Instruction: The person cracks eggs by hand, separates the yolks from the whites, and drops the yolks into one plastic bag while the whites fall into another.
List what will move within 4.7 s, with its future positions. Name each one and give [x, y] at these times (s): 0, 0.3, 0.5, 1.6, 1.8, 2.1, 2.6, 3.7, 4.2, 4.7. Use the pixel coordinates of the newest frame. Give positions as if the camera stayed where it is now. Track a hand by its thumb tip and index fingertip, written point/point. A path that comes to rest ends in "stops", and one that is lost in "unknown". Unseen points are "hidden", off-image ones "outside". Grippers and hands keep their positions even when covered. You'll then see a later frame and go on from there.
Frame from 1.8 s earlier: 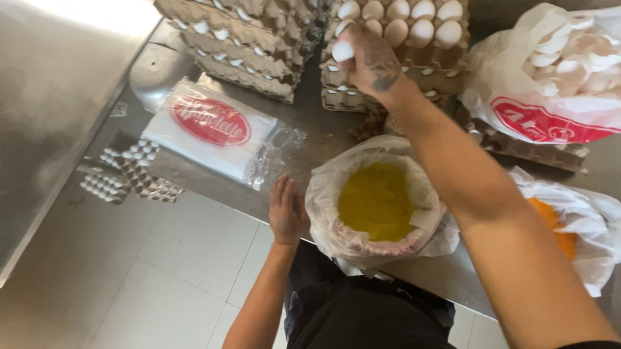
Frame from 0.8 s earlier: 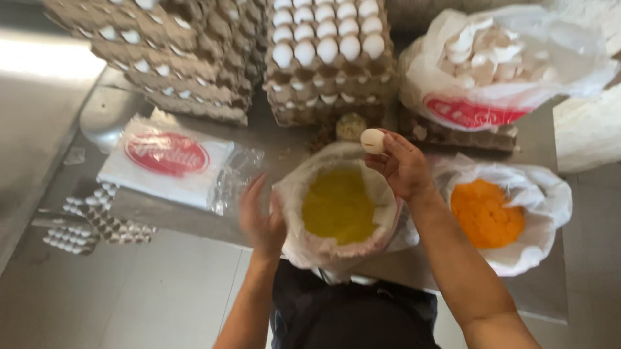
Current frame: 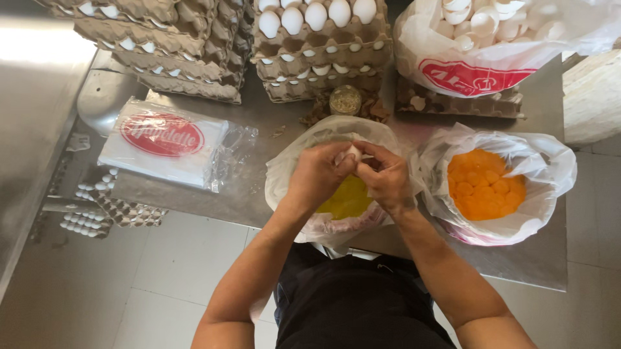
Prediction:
white egg: [349, 155] [353, 150] [352, 148] [339, 154] [338, 155] [342, 147] [336, 143] [503, 33] hidden hidden
white egg: [365, 10] [365, 10] [365, 10] [365, 10] [365, 10] [365, 10] [365, 10] [365, 10] [352, 1] [364, 95]
left hand: [357, 155]/[354, 144] [354, 149]/[353, 142] [336, 134]/[341, 131] [334, 161]/[334, 144] [329, 162]/[325, 143] [334, 175]/[320, 146] [348, 185]/[313, 140] [340, 128]/[326, 107] [251, 192]/[241, 180] [252, 190]/[248, 181]
right hand: [358, 163]/[354, 143] [362, 162]/[359, 144] [363, 162]/[365, 142] [355, 166]/[357, 142] [352, 167]/[354, 143] [355, 159]/[359, 133] [349, 153]/[354, 132] [482, 52]/[513, 25] [357, 10]/outside [359, 99]/[366, 81]

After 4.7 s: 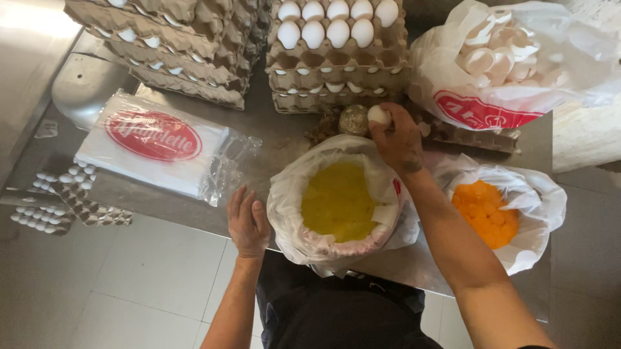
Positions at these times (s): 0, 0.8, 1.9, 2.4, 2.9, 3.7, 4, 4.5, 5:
white egg: [378, 116] [374, 163] [366, 170] [363, 177] [356, 174] [353, 166] [357, 168] [422, 177] [519, 178]
left hand: [257, 202]/[253, 192] [365, 171]/[360, 145] [358, 159]/[355, 152] [352, 185]/[346, 165] [351, 185]/[344, 163] [350, 163]/[348, 151] [352, 163]/[353, 153] [413, 169]/[412, 158] [519, 181]/[511, 165]
right hand: [376, 121]/[385, 104] [395, 160]/[378, 151] [377, 187]/[379, 165] [374, 190]/[378, 166] [368, 190]/[375, 167] [355, 213]/[398, 168] [360, 214]/[403, 164] [443, 207]/[483, 183] [523, 190]/[533, 180]

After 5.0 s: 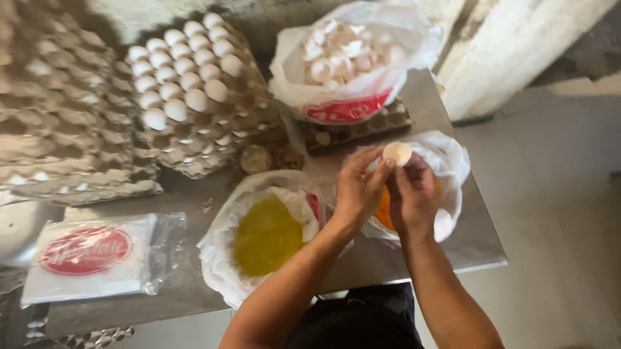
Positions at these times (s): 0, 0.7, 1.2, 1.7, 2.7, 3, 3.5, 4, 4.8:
white egg: [216, 90] [216, 90] [216, 90] [216, 90] [251, 161] [264, 173] [256, 206] [261, 203] [259, 214]
left hand: [387, 160]/[381, 147] [303, 78]/[293, 78] [274, 41]/[277, 47] [248, 186]/[241, 175] [221, 246]/[218, 232] [222, 222]/[215, 204] [250, 215]/[245, 201] [253, 209]/[248, 196] [252, 228]/[248, 211]
right hand: [397, 167]/[404, 153] [396, 60]/[407, 74] [404, 37]/[406, 34] [248, 100]/[241, 79] [245, 165]/[246, 150] [276, 165]/[264, 163] [257, 221]/[254, 195] [270, 211]/[267, 192] [265, 227]/[260, 202]

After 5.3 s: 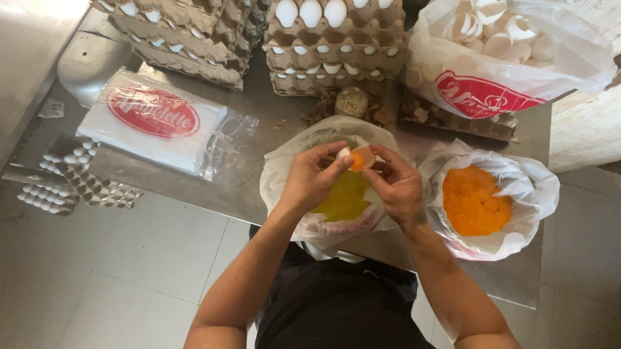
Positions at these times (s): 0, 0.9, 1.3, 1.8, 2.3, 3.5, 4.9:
white egg: [356, 158] [357, 152] [360, 143] [393, 151] [455, 179] hidden hidden
white egg: [286, 13] [286, 13] [286, 13] [286, 13] [286, 13] [353, 89] [369, 140]
left hand: [349, 160]/[348, 145] [336, 156]/[331, 135] [362, 187]/[335, 135] [343, 177]/[341, 155] [413, 160]/[406, 145] [355, 105]/[356, 85] [371, 148]/[366, 131]
right hand: [365, 171]/[371, 145] [367, 165]/[370, 142] [371, 154]/[377, 132] [403, 163]/[406, 144] [454, 194]/[467, 174] [374, 97]/[355, 88] [368, 156]/[375, 128]

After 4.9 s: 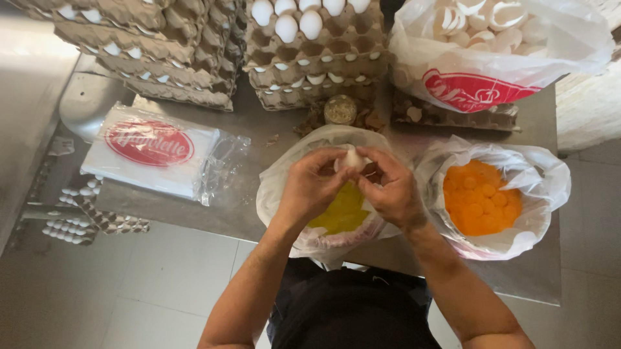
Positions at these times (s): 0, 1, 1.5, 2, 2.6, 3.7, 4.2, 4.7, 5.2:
white egg: [351, 162] [356, 163] [320, 175] [321, 178] [324, 163] [547, 201] [588, 62] hidden hidden
white egg: [310, 24] [310, 24] [310, 24] [310, 24] [310, 24] [310, 24] [310, 24] [311, 34] [361, 106]
left hand: [353, 171]/[347, 154] [318, 146]/[320, 140] [328, 175]/[328, 157] [322, 177]/[318, 164] [311, 156]/[317, 145] [466, 171]/[470, 153] [381, 154]/[366, 122] [257, 205]/[244, 190] [256, 206]/[244, 192]
right hand: [354, 177]/[357, 149] [362, 179]/[367, 155] [358, 178]/[356, 160] [343, 188]/[347, 160] [336, 200]/[371, 159] [492, 212]/[527, 198] [533, 88]/[564, 70] [318, 39]/[306, 7] [353, 114]/[363, 93]

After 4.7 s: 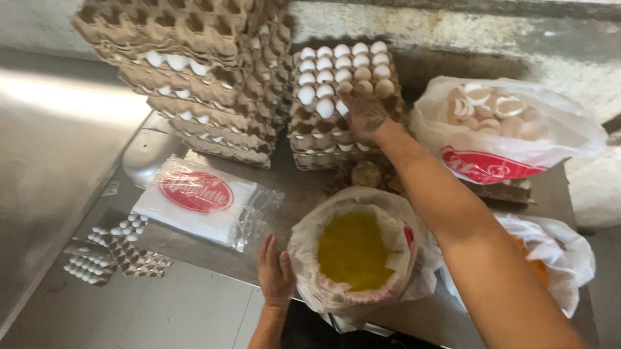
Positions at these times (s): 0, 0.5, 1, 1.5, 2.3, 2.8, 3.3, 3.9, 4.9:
white egg: [343, 106] [384, 168] [391, 175] [383, 216] [380, 214] [382, 211] [368, 217] [371, 219] [384, 211]
left hand: [284, 251]/[273, 236] [283, 252]/[274, 237] [279, 246]/[270, 231] [381, 220]/[377, 203] [371, 210]/[365, 199] [355, 200]/[352, 190] [359, 218]/[359, 206] [356, 217]/[358, 210] [368, 203]/[375, 198]
right hand: [349, 110]/[341, 86] [378, 174]/[387, 156] [392, 174]/[397, 162] [383, 227]/[384, 202] [385, 229]/[387, 206] [386, 228]/[393, 208] [389, 228]/[390, 212] [379, 230]/[386, 212] [382, 254]/[408, 210]

